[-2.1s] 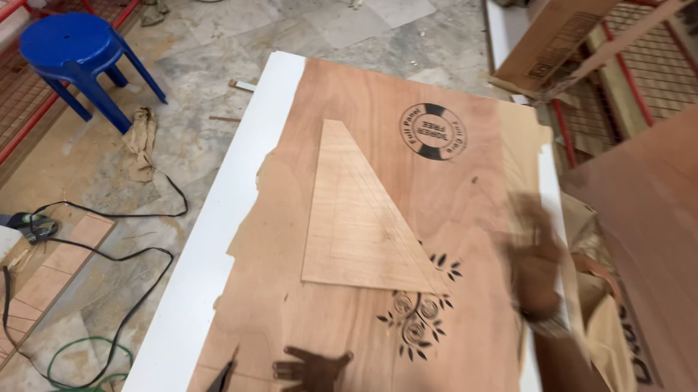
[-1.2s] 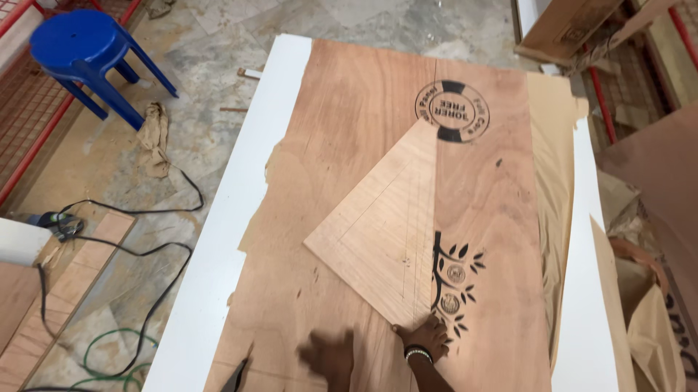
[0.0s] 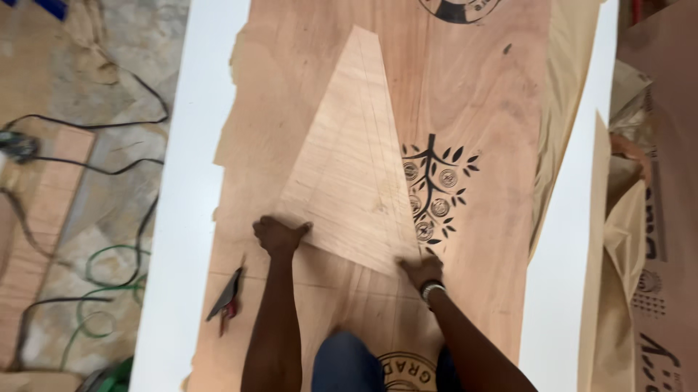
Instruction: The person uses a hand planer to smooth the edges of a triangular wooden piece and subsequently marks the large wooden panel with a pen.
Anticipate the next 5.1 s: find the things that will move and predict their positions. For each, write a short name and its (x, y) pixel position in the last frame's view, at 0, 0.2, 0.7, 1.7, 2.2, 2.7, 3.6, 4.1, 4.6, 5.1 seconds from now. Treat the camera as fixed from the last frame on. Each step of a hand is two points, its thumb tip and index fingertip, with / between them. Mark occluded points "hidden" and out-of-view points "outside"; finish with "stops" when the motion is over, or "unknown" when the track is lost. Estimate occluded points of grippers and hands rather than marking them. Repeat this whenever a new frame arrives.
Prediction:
triangular plywood piece: (351, 169) (354, 201) (370, 360) outside (304, 335) (345, 321) outside outside outside outside
small metal hand planer: (227, 299) (227, 299) (227, 299) (227, 299) (227, 299) (267, 249) outside (505, 388) outside outside
left hand: (309, 226)/(269, 221) (290, 238)/(270, 241) outside outside (341, 381)/(378, 381) (379, 370)/(414, 379) outside outside (428, 330)/(412, 344) (405, 315)/(400, 330)
right hand: (399, 267)/(427, 263) (414, 277)/(420, 296) outside outside outside (182, 305)/(208, 301) outside outside outside outside

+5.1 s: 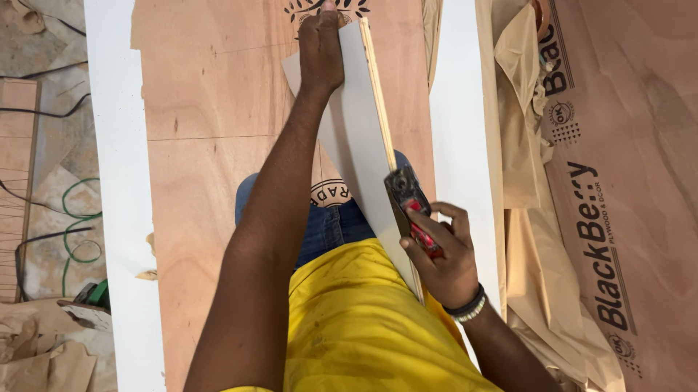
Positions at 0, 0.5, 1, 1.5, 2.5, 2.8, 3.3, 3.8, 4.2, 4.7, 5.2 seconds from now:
triangular plywood piece: (354, 131) (355, 141) (360, 136) (355, 155) (356, 153) (354, 152) (356, 150) (352, 149) (360, 166) (369, 166) (360, 163)
small metal hand planer: (413, 212) (388, 112) (416, 209) (392, 140) (390, 130) (368, 68) outside (399, 181) (395, 156) (376, 14) (413, 235)
left hand: (325, 3)/(332, 46) (329, 11)/(331, 48) (329, 17)/(335, 51) (324, 27)/(335, 57) (324, 37)/(332, 56) (320, 26)/(335, 47) (318, 29)/(336, 48) (323, 41)/(336, 60) (347, 44)/(346, 66) (342, 46)/(348, 76) (339, 55)/(344, 80)
right hand: (404, 240)/(414, 211) (384, 143)/(388, 119) (407, 225)/(410, 200) (394, 176)/(396, 149) (385, 165)/(391, 140) (368, 115)/(372, 85) (348, 64)/(350, 26) (392, 208)/(396, 183) (393, 191)/(399, 167) (381, 84)/(389, 50) (410, 252)/(414, 230)

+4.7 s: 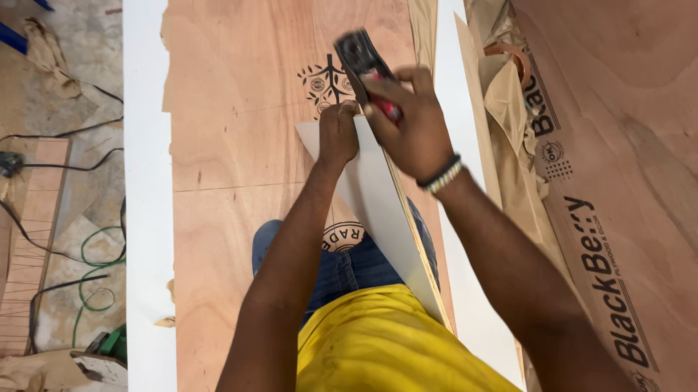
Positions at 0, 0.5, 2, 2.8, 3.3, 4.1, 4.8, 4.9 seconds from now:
triangular plywood piece: (376, 196) (368, 193) (374, 215) (374, 214) (378, 216) (369, 200) (368, 192) (363, 184)
small metal hand planer: (368, 74) (425, 259) (415, 214) (418, 214) (415, 214) (416, 213) (427, 230) (416, 238)
left hand: (345, 100)/(352, 123) (343, 107)/(348, 126) (355, 126)/(353, 116) (373, 140)/(356, 114) (380, 167)/(325, 126) (404, 220)/(343, 171) (336, 84)/(345, 107) (334, 81)/(344, 106)
right hand: (374, 123)/(377, 97) (421, 270)/(422, 249) (417, 227)/(415, 213) (419, 229)/(418, 214) (416, 227)/(415, 213) (417, 227)/(416, 212) (426, 253)/(426, 231) (418, 261)/(419, 240)

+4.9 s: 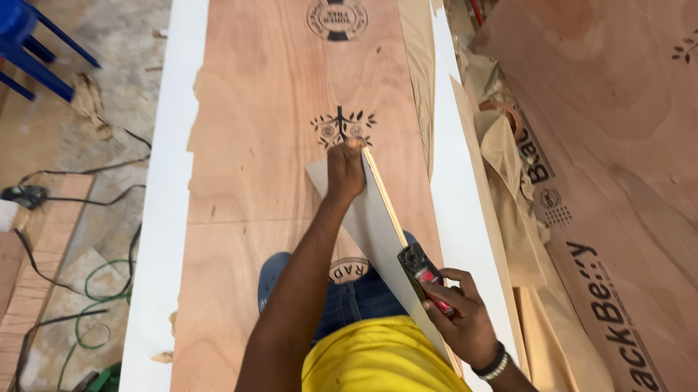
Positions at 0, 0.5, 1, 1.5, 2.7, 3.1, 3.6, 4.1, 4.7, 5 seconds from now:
triangular plywood piece: (376, 229) (371, 233) (367, 228) (367, 231) (365, 238) (379, 246) (398, 243) (393, 236) stops
small metal hand planer: (425, 281) (390, 209) (414, 285) (390, 212) (350, 115) (454, 208) (456, 242) (443, 263) stops
left hand: (354, 140)/(361, 160) (353, 146)/(362, 146) (341, 135)/(356, 154) (340, 139)/(354, 159) (349, 147)/(361, 161) (344, 153)/(361, 170) (349, 152)/(368, 175) (347, 160)/(368, 184) (372, 186)/(357, 170) (365, 184)/(357, 175)
right hand: (428, 304)/(428, 284) (391, 242)/(393, 221) (408, 298)/(409, 276) (392, 239)/(392, 218) (357, 147)/(360, 125) (474, 199)/(447, 197) (457, 251)/(443, 234) (438, 269)/(433, 248) stops

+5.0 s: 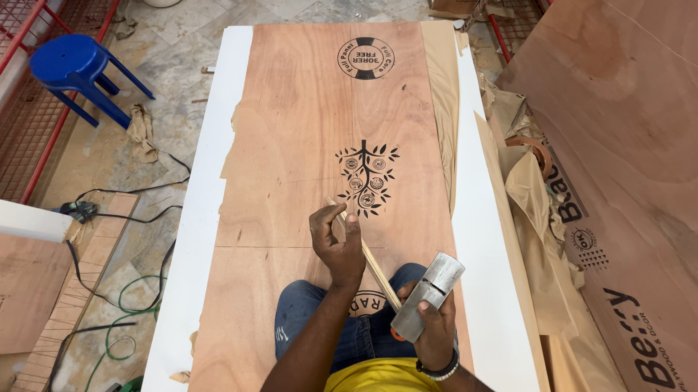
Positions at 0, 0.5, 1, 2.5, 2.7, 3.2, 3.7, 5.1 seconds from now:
triangular plywood piece: (374, 270) (384, 270) (387, 273) (386, 270) (385, 270) (394, 286) (382, 252) (321, 138)
small metal hand planer: (429, 296) (435, 293) (440, 288) (437, 290) (437, 290) (442, 288) (441, 283) (449, 236)
left hand: (352, 216)/(345, 208) (363, 207)/(358, 204) (391, 223)/(368, 193) (368, 200)/(364, 198) (370, 201)/(366, 197) (422, 229)/(417, 218) (452, 267)/(448, 205) (275, 100)/(254, 139)
right hand: (422, 301)/(423, 280) (430, 299)/(430, 279) (434, 293)/(436, 274) (429, 294)/(433, 275) (429, 294)/(433, 275) (435, 292)/(439, 272) (436, 288)/(440, 265) (449, 237)/(448, 223)

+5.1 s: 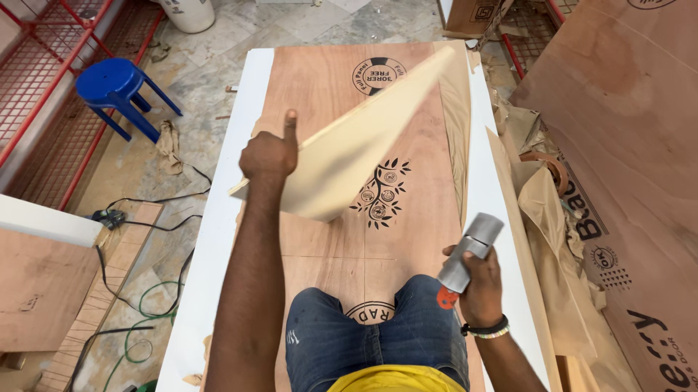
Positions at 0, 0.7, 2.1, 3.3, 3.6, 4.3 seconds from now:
triangular plywood piece: (340, 152) (362, 214) (365, 256) (290, 286) (303, 301) (344, 266)
small metal hand planer: (469, 254) (387, 221) (434, 272) (449, 268) (441, 250) (421, 251)
left hand: (296, 115)/(274, 152) (328, 248)/(309, 239) (341, 172)/(349, 193) (197, 246)/(246, 251) (191, 283)/(245, 283) (255, 301)/(279, 307)
right hand: (470, 254)/(468, 240) (392, 223)/(385, 213) (424, 289)/(423, 268) (447, 245)/(438, 253) (428, 256)/(439, 254) (427, 256)/(425, 247)

